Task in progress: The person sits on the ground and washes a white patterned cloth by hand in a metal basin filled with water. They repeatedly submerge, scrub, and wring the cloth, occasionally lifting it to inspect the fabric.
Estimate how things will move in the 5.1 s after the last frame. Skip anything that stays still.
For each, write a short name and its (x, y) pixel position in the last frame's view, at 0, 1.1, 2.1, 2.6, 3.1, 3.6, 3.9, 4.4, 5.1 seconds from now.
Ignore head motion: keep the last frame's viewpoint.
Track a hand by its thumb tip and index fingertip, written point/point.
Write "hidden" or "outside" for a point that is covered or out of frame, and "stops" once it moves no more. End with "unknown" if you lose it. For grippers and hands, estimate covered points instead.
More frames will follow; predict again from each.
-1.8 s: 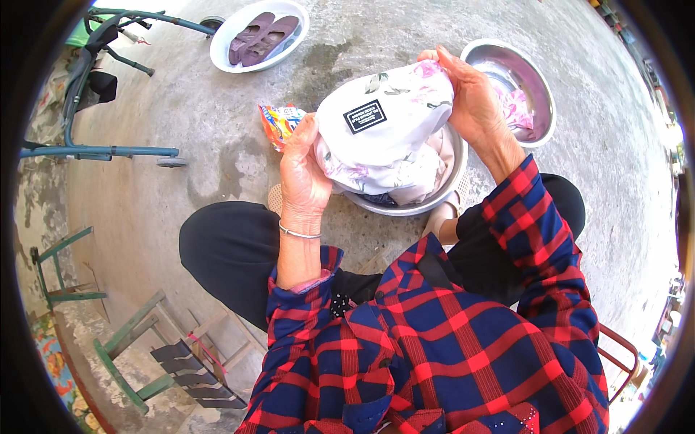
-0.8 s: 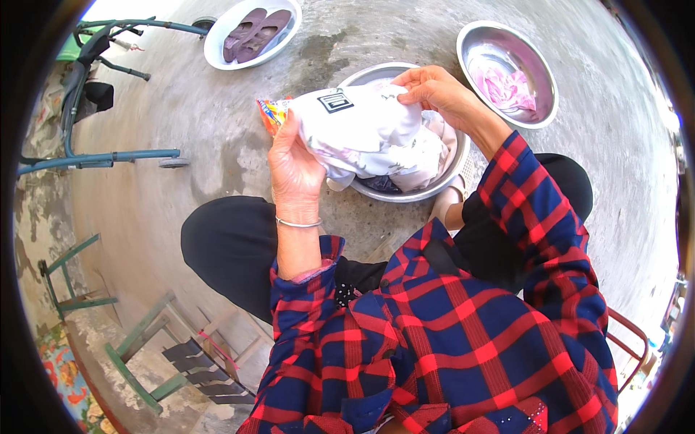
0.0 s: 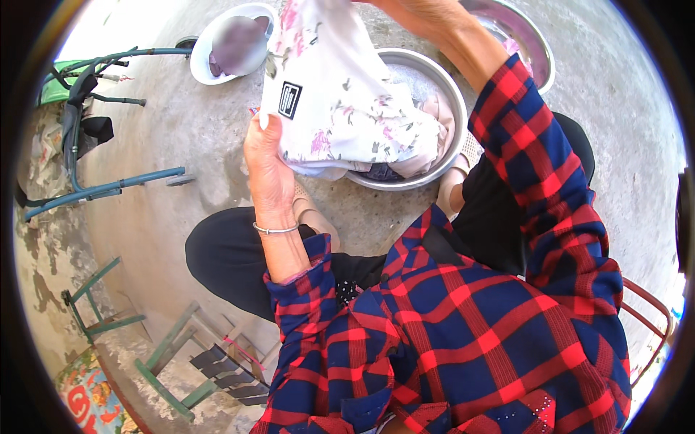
white floral cloth with black label: (337, 98) (336, 118) (328, 136) (346, 104) (371, 120) (373, 142) (366, 146) (358, 148) (367, 130)
left hand: (282, 113)/(283, 99) (276, 118)/(287, 100) (279, 132)/(294, 102) (290, 104)/(321, 81) (336, 131)/(343, 112) (362, 150)/(371, 145) (373, 155)/(379, 154) (366, 151)/(373, 140) (341, 137)/(345, 112)
right hand: outside (347, 66)/(344, 73) (352, 123)/(342, 116) (377, 32)/(358, 28) (376, 77)/(374, 81) (315, 121)/(299, 128) (310, 135)/(305, 134) (303, 136)/(306, 137) (394, 92)/(372, 100)

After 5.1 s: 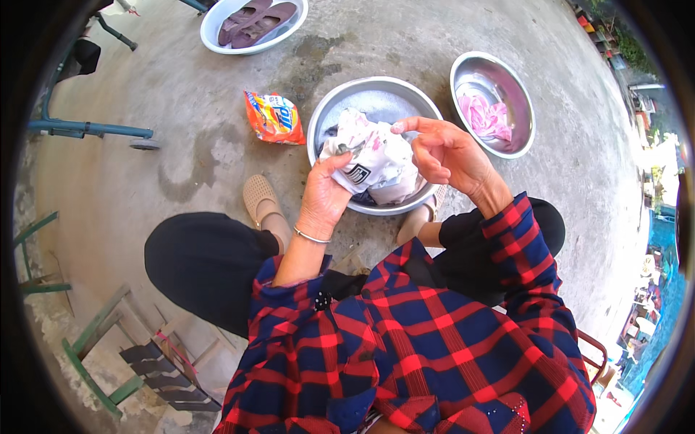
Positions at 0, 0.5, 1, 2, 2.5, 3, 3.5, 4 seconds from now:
white floral cloth with black label: (372, 155) (364, 155) (347, 176) (351, 160) (365, 159) (380, 164) (366, 159) (366, 158)
left hand: (348, 155)/(354, 132) (341, 152)/(353, 136) (329, 167)/(336, 156) (333, 164)/(340, 153) (332, 146)/(350, 131) (354, 151)/(369, 133) (340, 148)/(357, 132) (339, 148)/(355, 130)
right hand: (424, 134)/(398, 133) (401, 178)/(373, 151) (350, 155)/(350, 153) (286, 129)/(289, 128) (374, 132)/(376, 132) (383, 150)/(401, 149) (380, 154)/(394, 150) (374, 144)/(389, 149)

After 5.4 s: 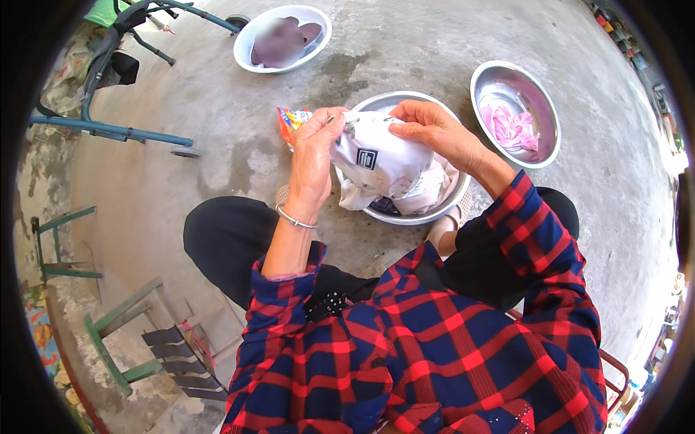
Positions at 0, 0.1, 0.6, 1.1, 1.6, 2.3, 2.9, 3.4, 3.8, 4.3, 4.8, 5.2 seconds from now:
white floral cloth with black label: (382, 155) (379, 157) (393, 195) (385, 187) (384, 185) (419, 165) (388, 185) (385, 187) (411, 164) (413, 162) (378, 174) (371, 162)
left hand: (341, 116)/(349, 115) (335, 115)/(347, 118) (350, 127)/(367, 145) (349, 131)/(367, 144) (347, 133)/(366, 143) (346, 137)/(361, 147) (347, 132)/(365, 140) (346, 132)/(362, 142) (343, 138)/(361, 145) (346, 134)/(358, 145) (340, 127)/(353, 140) (320, 117)/(331, 131)
right hand: (393, 127)/(388, 131) (391, 128)/(393, 135) (365, 150)/(375, 152) (363, 150)/(376, 150) (370, 153)/(370, 139) (363, 167)/(366, 161) (366, 152)/(372, 148) (365, 154)/(369, 150) (356, 168)/(359, 160) (359, 167)/(363, 162) (369, 131)/(378, 135) (386, 125)/(381, 135)

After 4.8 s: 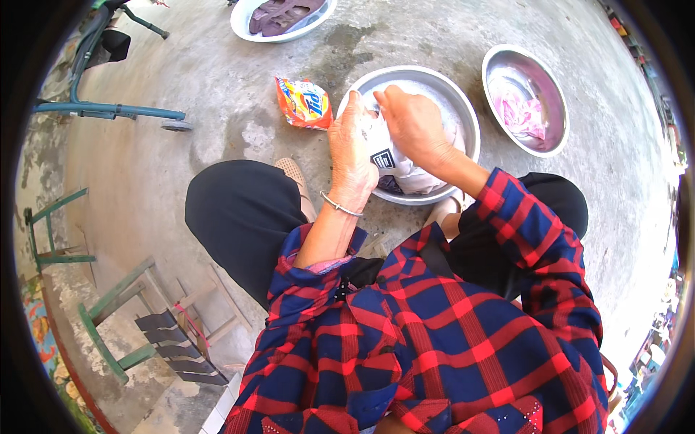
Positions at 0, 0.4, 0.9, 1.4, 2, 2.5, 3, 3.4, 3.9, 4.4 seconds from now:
white floral cloth with black label: (387, 152) (382, 140) (382, 141) (428, 142) (430, 142) (377, 151) (379, 132) (399, 115) (395, 123) (396, 126)
left hand: (348, 99)/(362, 114) (326, 88)/(339, 103) (324, 85)/(337, 105) (354, 107)/(376, 114) (354, 110)/(366, 121) (291, 87)/(318, 123) (306, 84)/(333, 117) (359, 92)/(363, 101) (339, 77)/(349, 83) (351, 84)/(361, 93)
right hand: (379, 106)/(388, 110) (402, 100)/(395, 110) (399, 115)/(394, 117) (368, 141)/(373, 135) (368, 139)/(373, 132) (387, 144)/(386, 145) (400, 114)/(404, 109) (434, 69)/(432, 71) (423, 82)/(415, 82) (417, 89)/(412, 89)

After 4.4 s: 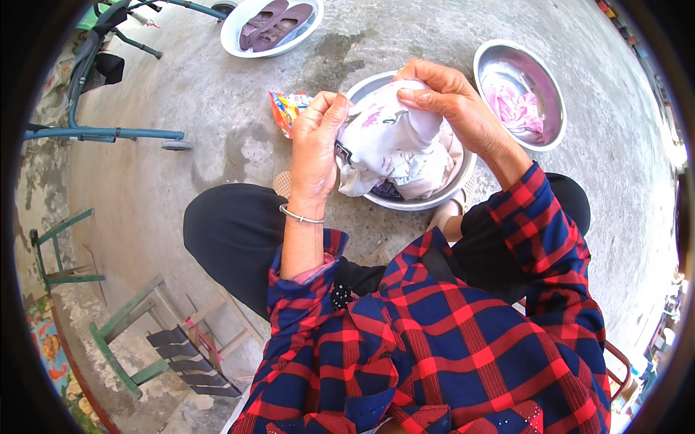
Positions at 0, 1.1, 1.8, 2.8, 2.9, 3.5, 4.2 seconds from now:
white floral cloth with black label: (384, 136) (425, 152) (424, 149) (401, 144) (400, 180) (415, 110) (424, 104)
left hand: (337, 97)/(348, 105) (346, 124)/(366, 126) (347, 125)/(363, 126) (348, 81)/(367, 108) (359, 82)/(380, 104) (413, 44)/(424, 61) (360, 63)/(372, 66)
right hand: (402, 96)/(398, 97) (352, 144)/(363, 139) (352, 142)/(360, 137) (403, 86)/(400, 96) (378, 116)/(387, 107) (433, 28)/(436, 38) (509, 56)/(493, 55)

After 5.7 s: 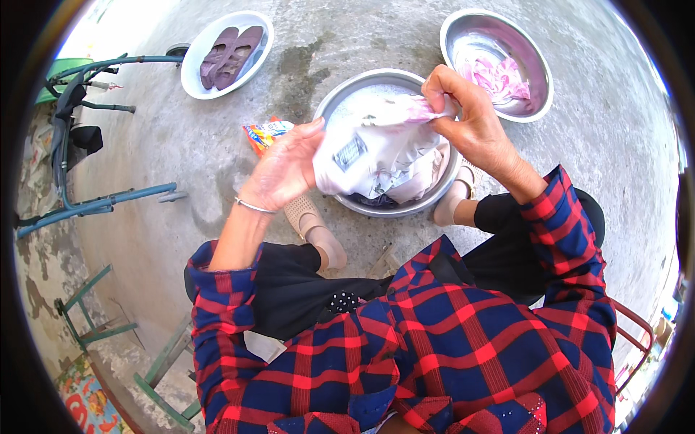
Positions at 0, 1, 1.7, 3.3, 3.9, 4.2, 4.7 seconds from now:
white floral cloth with black label: (375, 143) (358, 145) (351, 144) (346, 146) (365, 137) (367, 132) (349, 142)
left hand: (317, 117)/(352, 130) (316, 152)/(336, 108) (305, 142)/(321, 109) (295, 129)/(327, 113) (301, 127)/(327, 110) (304, 129)/(319, 109) (322, 146)/(330, 114)
right hand: (439, 119)/(440, 106) (403, 156)/(396, 132) (403, 139)/(393, 134) (404, 151)/(395, 119) (428, 86)/(408, 93) (444, 72)/(423, 76) (388, 147)/(371, 109)

